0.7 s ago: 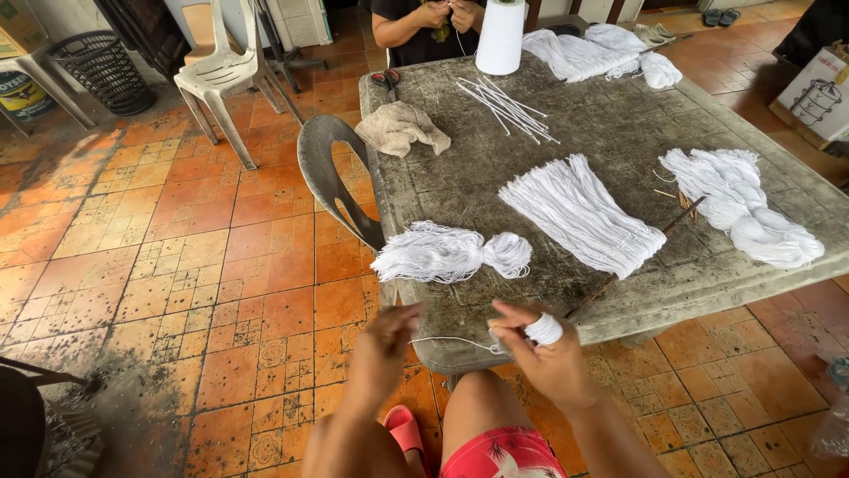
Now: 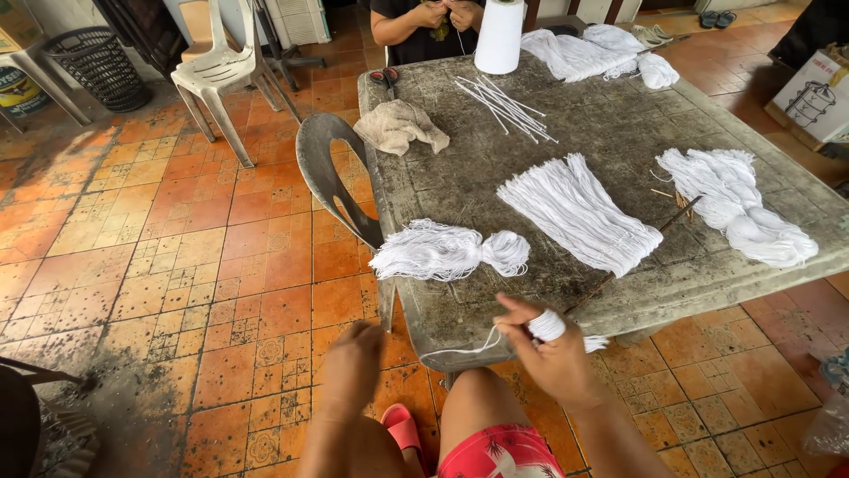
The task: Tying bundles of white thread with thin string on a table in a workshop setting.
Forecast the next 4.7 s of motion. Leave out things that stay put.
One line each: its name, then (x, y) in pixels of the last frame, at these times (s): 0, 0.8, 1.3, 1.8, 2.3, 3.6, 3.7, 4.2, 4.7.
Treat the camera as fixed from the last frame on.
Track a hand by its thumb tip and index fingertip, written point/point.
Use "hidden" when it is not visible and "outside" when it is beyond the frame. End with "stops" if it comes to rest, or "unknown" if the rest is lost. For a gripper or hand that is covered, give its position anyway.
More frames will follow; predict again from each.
small white thread bundle: (547, 327) (548, 328) (515, 329) (532, 329) (526, 330) (590, 275) (631, 282) (586, 296) (614, 288)
thin white string: (462, 351) (487, 328) (478, 315) (484, 325) (494, 326) hidden hidden hidden hidden
thin white string: hidden hidden hidden hidden hidden (548, 242) (549, 241) (534, 264) (520, 285)
left hand: (381, 335)/(385, 336) (486, 332)/(487, 330) (470, 316)/(472, 312) (476, 326)/(477, 331) (490, 331)/(490, 328) (466, 268)/(470, 252) (465, 269)/(469, 253) (510, 278)/(515, 260) (456, 293)/(454, 293)
right hand: (505, 331)/(500, 326) (515, 325)/(510, 306) (488, 328)/(488, 324) (493, 326)/(494, 319) (534, 312)/(502, 290) (589, 240)/(587, 240) (664, 225)/(662, 225) (562, 310)/(552, 317) (596, 270)/(591, 274)

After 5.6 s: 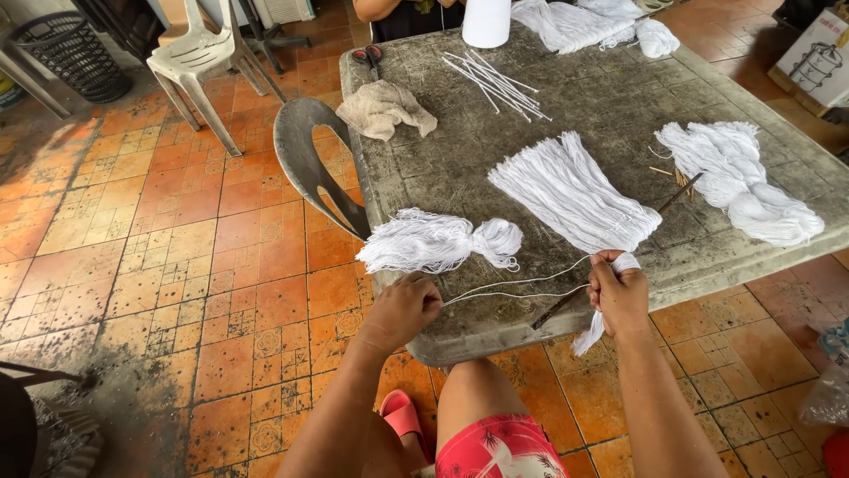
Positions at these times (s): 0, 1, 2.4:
small white thread bundle: (616, 276) (657, 278) (511, 328)
thin white string: (515, 287) (525, 290) (477, 304)
left hand: (434, 303)/(431, 303) (441, 306)/(418, 282) (471, 306)/(474, 301)
right hand: (598, 259)/(594, 263) (638, 265)/(651, 243) (490, 317)/(494, 310)

